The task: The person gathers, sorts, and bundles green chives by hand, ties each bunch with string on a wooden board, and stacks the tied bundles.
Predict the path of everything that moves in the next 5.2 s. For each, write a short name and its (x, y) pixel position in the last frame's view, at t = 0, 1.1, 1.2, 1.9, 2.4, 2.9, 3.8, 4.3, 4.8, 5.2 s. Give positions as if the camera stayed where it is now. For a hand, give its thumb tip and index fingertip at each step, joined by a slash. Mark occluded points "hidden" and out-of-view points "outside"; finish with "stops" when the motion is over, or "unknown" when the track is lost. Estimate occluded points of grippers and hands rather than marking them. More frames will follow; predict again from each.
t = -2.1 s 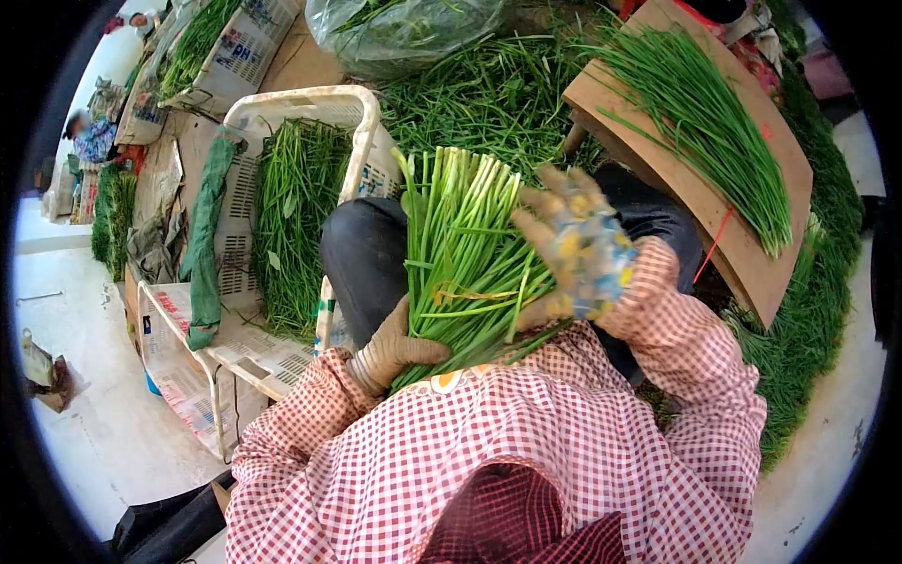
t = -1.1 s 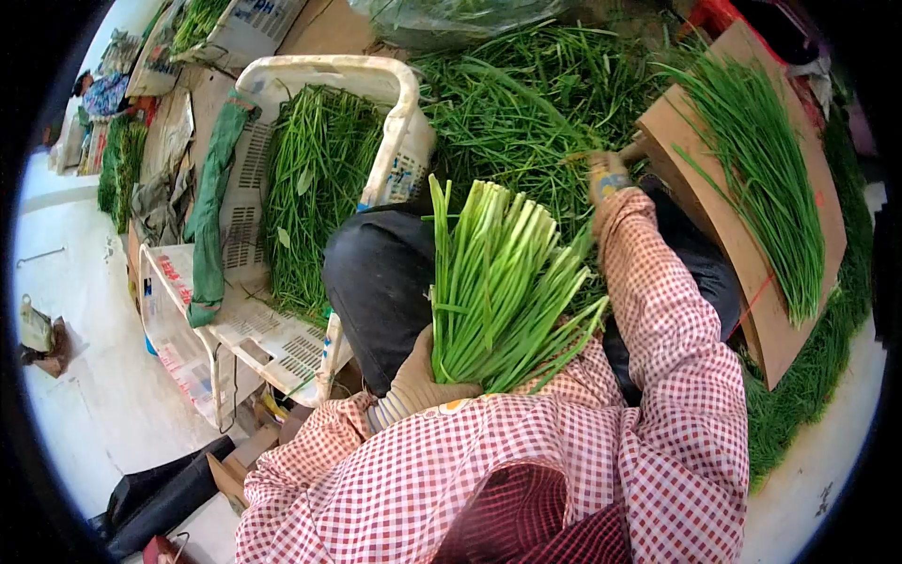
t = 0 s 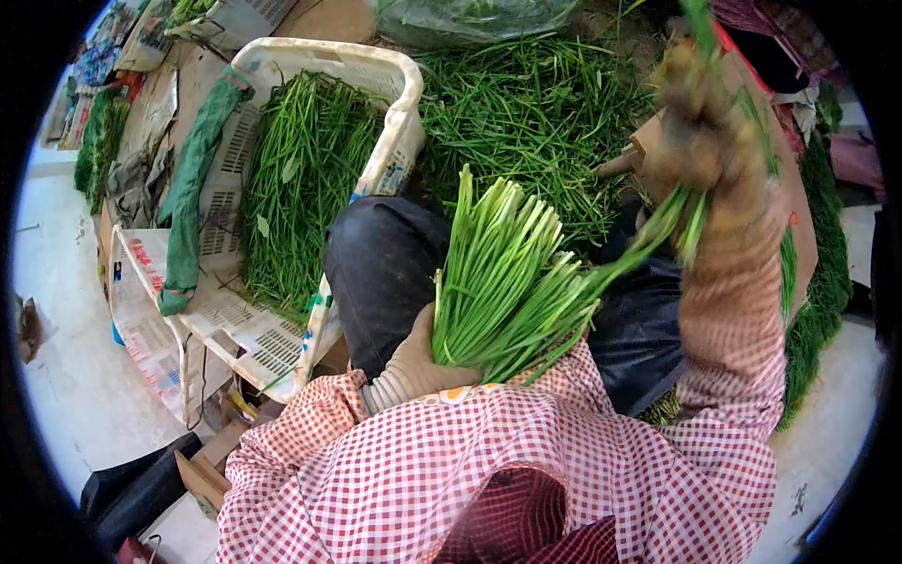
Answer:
bunch of green chives: (500, 289) (481, 284) (482, 283) (486, 284) (508, 283) (504, 292) (507, 289) (500, 277) (469, 279) (475, 284)
left hand: (481, 376)/(442, 300) (456, 383)/(429, 308) (458, 385)/(432, 310) (457, 382)/(427, 308) (488, 379)/(460, 308) (483, 378)/(460, 310) (478, 378)/(454, 307) (475, 340)/(464, 305) (449, 383)/(427, 311) (443, 400)/(416, 308)
right hand: (707, 66)/(660, 70) (663, 147)/(642, 131) (659, 115)/(645, 97) (542, 220)/(528, 205) (504, 172)/(497, 142) (483, 217)/(457, 180) (475, 207)/(461, 191) (480, 170)/(491, 162) (625, 223)/(617, 218) (561, 276)/(539, 245)

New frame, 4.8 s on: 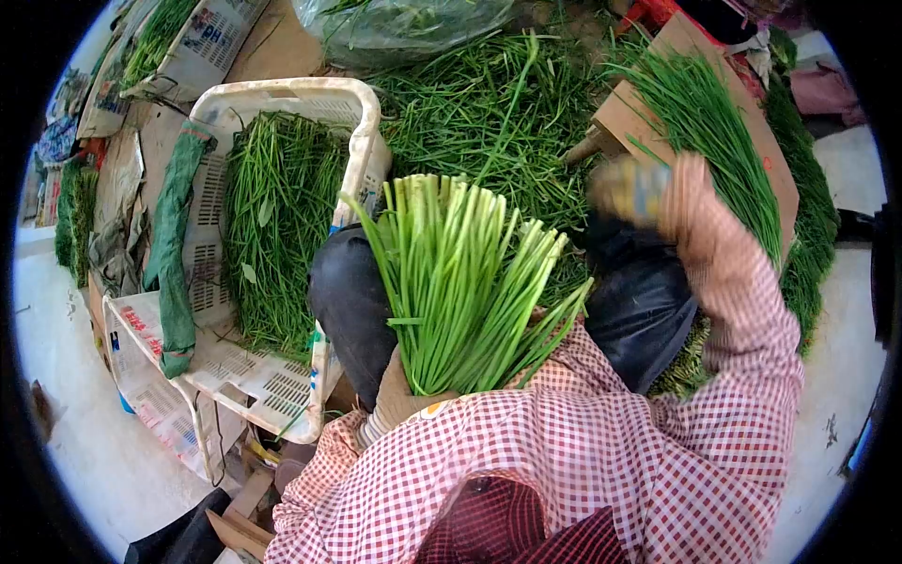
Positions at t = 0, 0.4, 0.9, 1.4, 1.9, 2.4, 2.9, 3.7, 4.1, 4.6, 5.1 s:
bunch of green chives: (458, 289) (464, 293) (560, 330) (534, 346) (531, 332) (525, 332) (521, 329) (523, 295) (553, 313) (607, 204) (623, 166)
left hand: (458, 393)/(423, 328) (455, 411)/(412, 327) (493, 406)/(466, 333) (494, 407)/(500, 310) (482, 303)/(478, 295) (541, 240)/(528, 222) (552, 255)/(531, 216) (526, 310)/(497, 238) (537, 334)/(523, 221) (454, 305)/(472, 272) (486, 336)/(506, 308)
right hand: (599, 205)/(591, 201) (545, 269)/(519, 243) (662, 249)/(563, 161) (649, 242)/(632, 272) (645, 239)/(611, 228) (577, 202)/(559, 215) (546, 233)/(538, 220) (625, 277)/(545, 191) (659, 200)/(655, 167) (663, 107)/(668, 66) unknown

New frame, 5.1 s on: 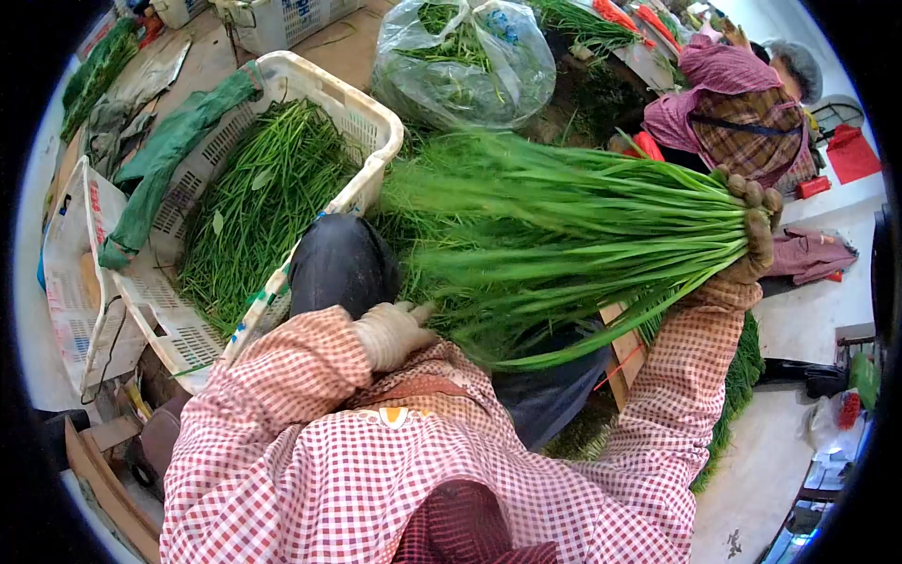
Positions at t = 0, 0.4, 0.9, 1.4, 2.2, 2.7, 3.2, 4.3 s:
bunch of green chives: (564, 233) (560, 253) (516, 238) (443, 249) (479, 120) (503, 177) (516, 166) (545, 329)
left hand: (410, 353)/(433, 338) (399, 287)/(404, 269) (495, 442)/(510, 428) (373, 255)/(471, 286) (522, 245)/(530, 213) (534, 239)/(553, 225) (559, 260)/(580, 241) (491, 335)/(491, 307)
right hand: (753, 222)/(765, 202) (736, 232)/(754, 209) (552, 167)/(563, 150) (405, 385)/(380, 370) (467, 303)/(524, 217) (520, 320)/(569, 254) (539, 328)/(574, 264) (557, 452)/(583, 406)

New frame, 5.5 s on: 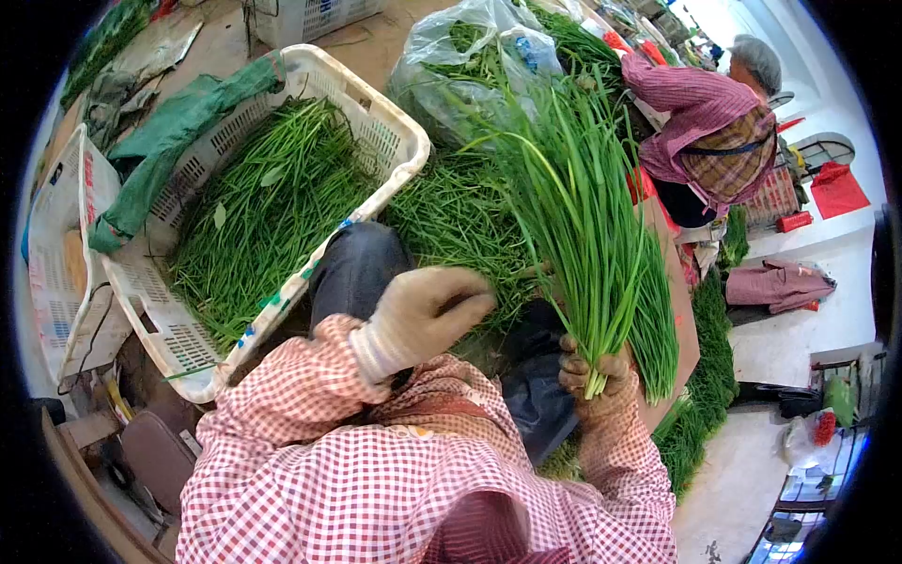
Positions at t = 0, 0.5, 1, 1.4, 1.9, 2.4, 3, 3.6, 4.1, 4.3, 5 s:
bunch of green chives: (578, 226) (551, 257) (544, 268) (572, 227) (515, 238) (518, 311) (661, 303) (665, 312) (662, 316) (660, 319) (650, 304)
left hand: (481, 304)/(480, 291) (553, 264)/(538, 248) (503, 258)/(497, 250) (424, 282)/(408, 272) (571, 440)/(594, 414) (603, 318)/(602, 339) (658, 180)/(663, 200) (659, 372)/(699, 364) (643, 364)/(677, 344) stops
right hand: (608, 367)/(575, 325) (573, 394)/(539, 354) (563, 400)/(533, 365) (600, 345)/(572, 307) (588, 286)/(574, 214) (559, 393)/(569, 337) (684, 353)/(680, 346) (656, 382)/(672, 359) (652, 386)/(678, 361) (669, 399)/(694, 372) (657, 371)/(665, 349)

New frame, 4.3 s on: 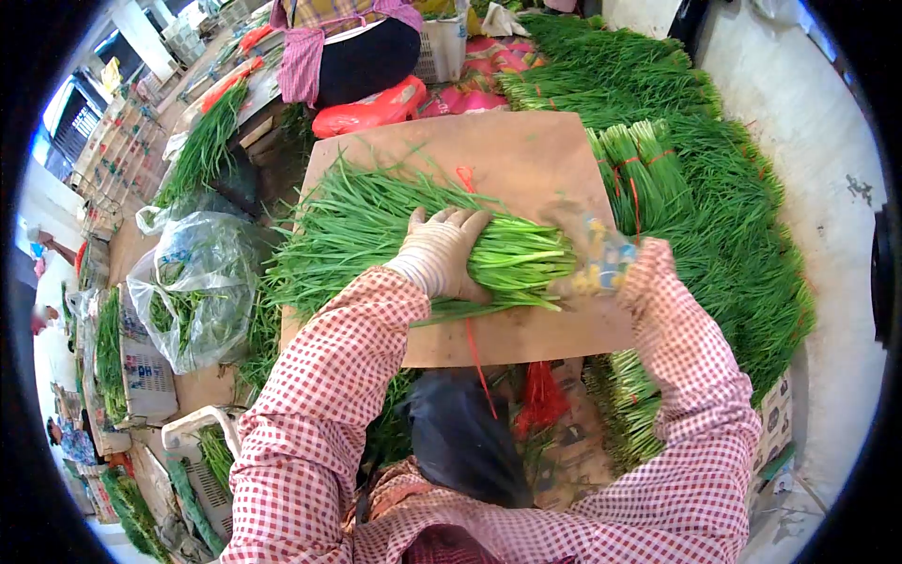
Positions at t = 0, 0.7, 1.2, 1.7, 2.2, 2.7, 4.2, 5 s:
bunch of green chives: (416, 247) (392, 253) (404, 248) (392, 261) (398, 258) (399, 254) (393, 264) (407, 267)
red tying string: (472, 338) (472, 338) (472, 338) (472, 338) (480, 217) (487, 219) (466, 337) (481, 260)
left hand: (477, 299)/(483, 213) (484, 299)/(475, 218) (471, 299)/(488, 217) (470, 314)/(479, 233) (473, 310)/(480, 234) (473, 311)/(479, 235) (473, 315)/(476, 240) (467, 313)/(483, 235)
right hand: (554, 288)/(543, 203) (492, 289)/(493, 224) (502, 298)/(487, 229) (513, 305)/(505, 234) (483, 179)/(493, 167) (493, 185)/(489, 181) (484, 262)/(480, 250) (558, 252)/(555, 239)

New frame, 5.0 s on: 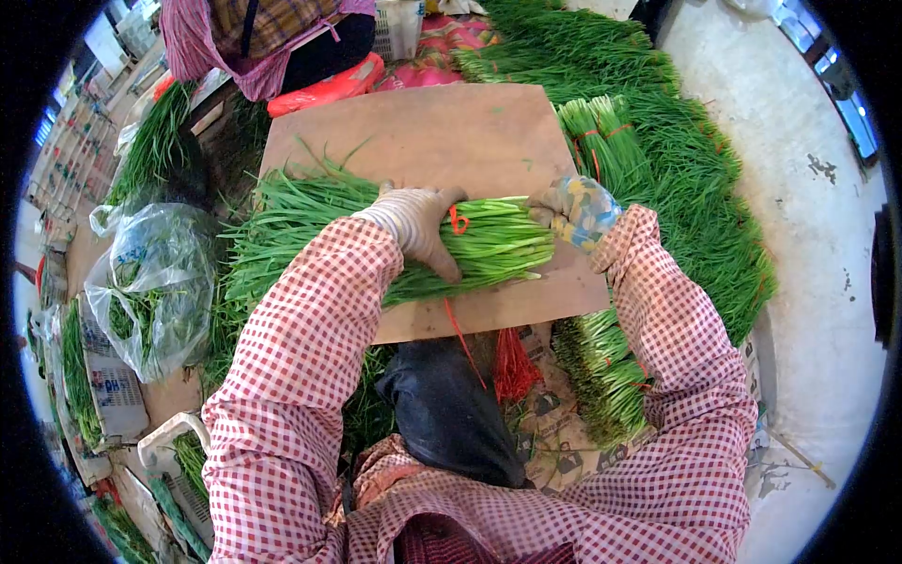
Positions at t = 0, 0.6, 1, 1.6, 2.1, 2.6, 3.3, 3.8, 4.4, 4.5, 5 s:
bunch of green chives: (381, 237) (377, 239) (355, 233) (382, 241) (375, 233) (367, 242) (361, 245) (373, 244) (374, 239) stops
red tying string: (457, 226) (457, 226) (450, 317) (472, 225) (485, 245) (470, 238) (476, 234) (460, 256) (455, 209) (444, 231) (448, 266)
left hand: (447, 280)/(456, 202) (444, 282)/(462, 200) (446, 282)/(454, 213) (450, 279)/(461, 198) (453, 280)/(455, 202) (454, 285)/(453, 206) (451, 287)/(457, 208) (458, 286)/(461, 198) (448, 270)/(463, 195) (454, 257)/(462, 189) (442, 273)/(458, 203)
right hand: (534, 215)/(530, 203) (532, 233)/(525, 207) (460, 228)/(453, 212) (472, 340)/(462, 328) (474, 270)/(476, 253) (461, 284)/(489, 210) (457, 249)/(478, 214) (461, 299)/(462, 288) (453, 222)/(453, 228) (439, 249)/(439, 255) (436, 328)/(429, 323)

